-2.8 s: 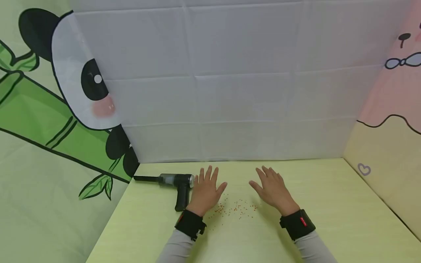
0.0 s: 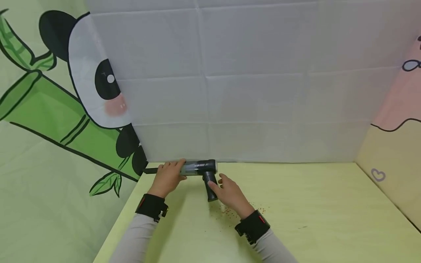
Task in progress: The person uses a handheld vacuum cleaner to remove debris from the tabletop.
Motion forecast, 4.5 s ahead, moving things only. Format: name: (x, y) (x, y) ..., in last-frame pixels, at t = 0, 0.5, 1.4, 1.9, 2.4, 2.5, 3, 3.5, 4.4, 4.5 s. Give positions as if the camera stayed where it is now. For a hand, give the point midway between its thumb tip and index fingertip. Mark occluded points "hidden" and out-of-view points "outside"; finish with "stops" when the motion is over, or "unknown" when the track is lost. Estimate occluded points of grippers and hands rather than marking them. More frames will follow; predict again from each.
black handheld vacuum cleaner: (195, 168) (212, 167) (257, 172) (298, 182) (331, 194) (334, 196) (337, 204) (342, 208) (339, 213) (338, 212)
left hand: (180, 169) (197, 169) (241, 173) (277, 181) (289, 195) (290, 198) (297, 207) (299, 211) (299, 218) (298, 216)
right hand: (208, 178) (221, 179) (265, 186) (306, 197) (343, 211) (346, 213) (353, 221) (356, 226) (353, 228) (352, 229)

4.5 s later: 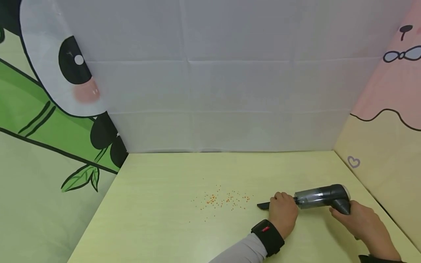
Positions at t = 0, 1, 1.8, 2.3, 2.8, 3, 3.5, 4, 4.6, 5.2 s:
black handheld vacuum cleaner: (318, 197) (315, 191) (311, 192) (313, 197) (310, 197) (309, 194) (305, 193) (304, 197) (306, 195) (302, 189)
left hand: (281, 203) (279, 195) (276, 197) (277, 203) (275, 201) (274, 197) (271, 196) (270, 204) (271, 204) (267, 193)
right hand: (330, 212) (325, 209) (321, 208) (323, 213) (321, 213) (319, 210) (314, 208) (314, 212) (315, 211) (311, 205)

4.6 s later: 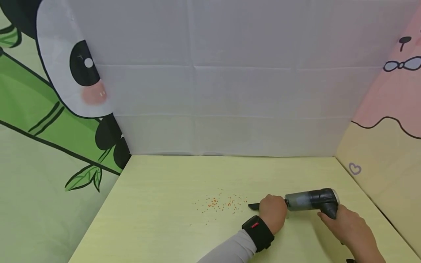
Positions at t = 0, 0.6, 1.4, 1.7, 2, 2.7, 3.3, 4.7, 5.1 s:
black handheld vacuum cleaner: (307, 200) (304, 193) (301, 200) (303, 204) (304, 207) (301, 196) (297, 198) (300, 193) (290, 184)
left hand: (272, 208) (269, 198) (266, 208) (268, 216) (269, 220) (266, 200) (263, 205) (264, 197) (258, 191)
right hand: (317, 217) (313, 210) (310, 215) (312, 219) (312, 221) (310, 213) (306, 213) (308, 208) (300, 198)

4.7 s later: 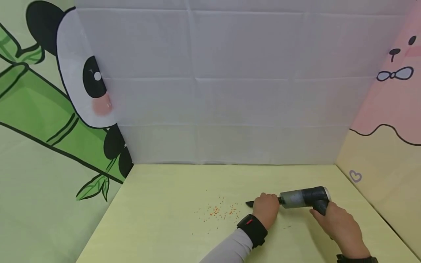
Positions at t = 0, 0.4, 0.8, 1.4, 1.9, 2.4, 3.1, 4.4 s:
black handheld vacuum cleaner: (301, 198) (291, 189) (292, 193) (293, 208) (297, 210) (296, 203) (289, 194) (289, 203)
left hand: (266, 203) (260, 197) (260, 201) (261, 221) (263, 222) (262, 211) (258, 199) (259, 216)
right hand: (309, 213) (301, 203) (302, 206) (305, 220) (308, 223) (306, 219) (300, 207) (300, 214)

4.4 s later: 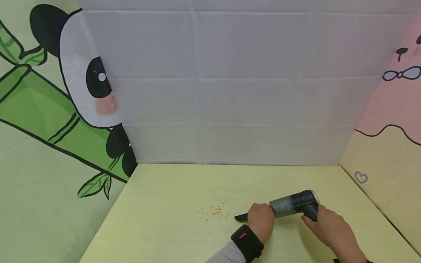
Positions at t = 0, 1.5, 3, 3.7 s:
black handheld vacuum cleaner: (290, 205) (279, 199) (284, 186) (271, 198)
left hand: (259, 219) (248, 209) (254, 194) (240, 205)
right hand: (302, 217) (290, 213) (294, 199) (281, 213)

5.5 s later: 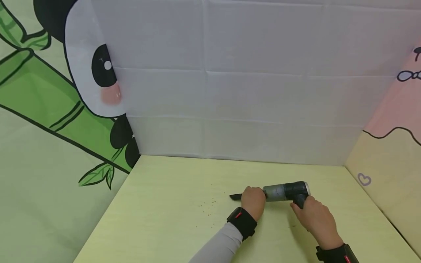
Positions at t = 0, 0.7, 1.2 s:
black handheld vacuum cleaner: (282, 192) (278, 185) (269, 188)
left hand: (250, 200) (249, 192) (241, 199)
right hand: (292, 208) (288, 199) (279, 200)

